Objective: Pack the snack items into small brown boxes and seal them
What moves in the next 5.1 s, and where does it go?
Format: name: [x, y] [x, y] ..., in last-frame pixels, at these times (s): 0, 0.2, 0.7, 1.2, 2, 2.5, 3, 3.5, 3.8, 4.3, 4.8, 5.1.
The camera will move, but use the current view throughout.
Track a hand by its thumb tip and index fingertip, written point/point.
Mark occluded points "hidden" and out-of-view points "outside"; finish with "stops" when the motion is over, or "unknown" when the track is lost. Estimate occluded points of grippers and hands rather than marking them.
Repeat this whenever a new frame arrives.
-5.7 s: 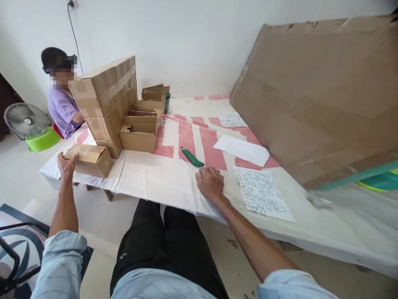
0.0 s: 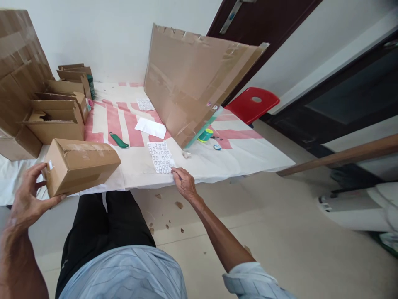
small brown cardboard box with taped flaps: [82, 166] [81, 167] [82, 173] [70, 180] [70, 184] [69, 183] [72, 184] [72, 186] [72, 186] [71, 187] [72, 183] [73, 183]
green utility knife: [119, 140] [119, 140] [119, 140] [119, 140] [119, 140] [116, 147] [89, 154] [58, 170] [51, 174] [37, 179] [56, 166] [113, 140]
left hand: [62, 192]/[47, 164] [66, 195]/[49, 167] [73, 204]/[58, 171] [67, 210]/[50, 179] [45, 202]/[34, 188] [47, 200]/[37, 191] [51, 201]/[47, 183] [54, 204]/[47, 185] [55, 205]/[48, 186] [54, 205]/[48, 185] [51, 201]/[45, 182] [52, 200]/[44, 177]
right hand: [173, 172]/[167, 170] [173, 172]/[168, 171] [140, 164]/[136, 162] [94, 182]/[85, 176] [119, 155]/[121, 153] [121, 152]/[122, 153] [95, 151]/[103, 156] [64, 167]/[75, 169] [61, 168]/[71, 170] [54, 169]/[64, 173] [70, 159]/[80, 163] [119, 138]/[124, 141]

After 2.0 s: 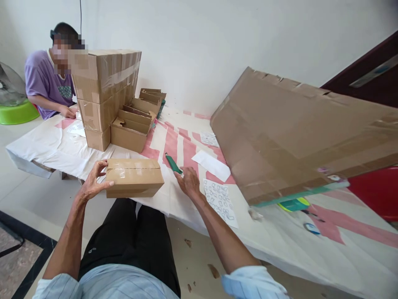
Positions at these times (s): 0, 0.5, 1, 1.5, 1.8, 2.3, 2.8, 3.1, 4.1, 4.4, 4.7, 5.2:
green utility knife: [173, 164] [173, 163] [163, 161] [145, 165] [141, 165] [137, 165] [149, 161] [198, 159] [185, 181] [181, 187] stops
left hand: [115, 183]/[108, 167] [116, 182]/[109, 171] [119, 185]/[118, 168] [120, 188]/[117, 170] [120, 189]/[117, 171] [120, 189]/[118, 171] [119, 185]/[116, 167] [119, 184]/[117, 163] [113, 168]/[116, 154] [115, 174]/[116, 156] [121, 191]/[116, 156] [120, 194]/[116, 157]
right hand: [175, 172]/[176, 171] [176, 170]/[176, 171] [170, 161]/[171, 168] [148, 164]/[150, 169] [145, 164]/[147, 168] [141, 163]/[142, 168] [151, 160]/[153, 165] [198, 158]/[199, 163] [152, 177]/[151, 166] [162, 184]/[158, 188] [155, 197]/[154, 192] [158, 177]/[156, 178]

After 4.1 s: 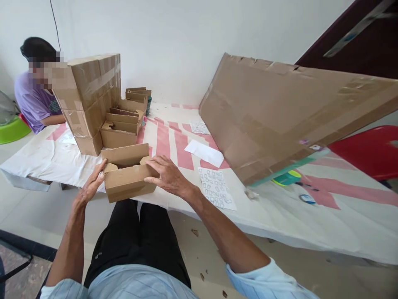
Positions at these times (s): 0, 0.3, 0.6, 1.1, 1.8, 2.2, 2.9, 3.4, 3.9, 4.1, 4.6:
small brown cardboard box with taped flaps: [129, 174] [130, 175] [131, 178] [133, 180] [136, 180] [139, 181] [145, 179] [139, 182] stops
light blue snack packet: hidden [134, 180] [134, 180] [134, 180] [132, 184] [134, 185] [136, 171] [134, 158] [136, 143] [139, 140] [139, 134]
left hand: [104, 173]/[107, 159] [108, 179]/[108, 160] [116, 194]/[108, 160] [116, 198]/[107, 162] [117, 196]/[110, 162] [118, 195]/[111, 163] [121, 193]/[114, 162] [127, 177]/[122, 153] [123, 134]/[116, 137] [124, 132]/[118, 132] [127, 141]/[123, 144]
right hand: [145, 176]/[142, 166] [155, 181]/[152, 186] [150, 195]/[148, 190] [150, 175]/[149, 176] [151, 180]/[149, 179] [148, 177]/[148, 182] [154, 152]/[155, 159] [157, 138]/[164, 143] [172, 130]/[157, 129] [161, 140]/[158, 139] [160, 144]/[156, 137]

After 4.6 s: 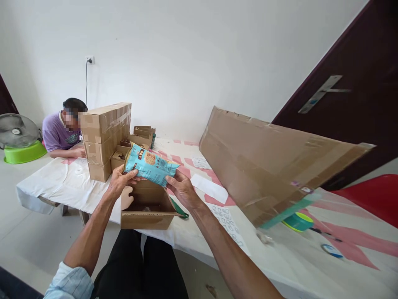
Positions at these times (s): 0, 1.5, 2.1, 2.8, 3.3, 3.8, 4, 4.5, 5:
small brown cardboard box with taped flaps: [147, 208] [147, 208] [147, 208] [147, 208] [152, 207] [160, 213] [161, 212] [163, 208] [165, 207]
light blue snack packet: [151, 165] [144, 168] [149, 148] [117, 153] [103, 150] [127, 175] [130, 172] [127, 175] [130, 174]
small open brown cardboard box: [121, 154] [121, 154] [121, 154] [121, 154] [121, 154] [121, 154] [121, 154] [121, 154] [147, 150]
small open brown cardboard box: [134, 142] [134, 142] [134, 142] [134, 142] [134, 142] [134, 142] [134, 142] [134, 142] [147, 142]
left hand: [140, 170]/[136, 171] [129, 171]/[123, 173] [127, 154]/[124, 156] [113, 160]/[108, 158] [99, 159]/[93, 152] [122, 178]/[119, 174] [126, 173]/[121, 171] [119, 178]/[114, 173] [136, 178]/[128, 167]
right hand: [167, 174]/[164, 169] [161, 172]/[160, 172] [168, 154]/[171, 155] [164, 182]/[165, 175] [165, 191]/[163, 190] [171, 195]/[171, 199] [172, 195]/[170, 198] [174, 194]/[173, 199] [177, 193]/[175, 198]

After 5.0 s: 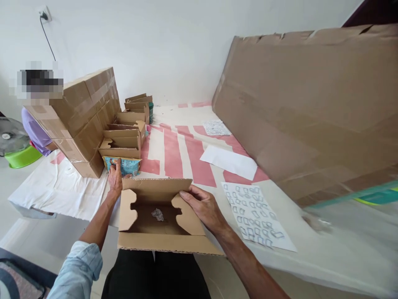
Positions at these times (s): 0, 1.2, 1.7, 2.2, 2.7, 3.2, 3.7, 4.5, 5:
small brown cardboard box with taped flaps: [163, 217] [164, 221] [161, 209] [150, 208] [153, 209] [152, 211] [139, 204] [131, 195] [133, 199]
light blue snack packet: [123, 166] [129, 147] [124, 149] stops
small open brown cardboard box: [121, 146] [127, 130] [124, 131] stops
small open brown cardboard box: [126, 129] [132, 116] stops
left hand: [130, 170]/[119, 159] [134, 155]/[127, 142] [123, 175]/[121, 163] [133, 227]/[128, 207] [135, 228]/[128, 215] [134, 228]/[126, 211] [124, 221]/[117, 210] [122, 217]/[111, 206] unknown
right hand: [178, 191]/[177, 195] [183, 191]/[180, 195] [184, 192]/[183, 197] [185, 202]/[172, 195] [180, 218]/[171, 204] unknown

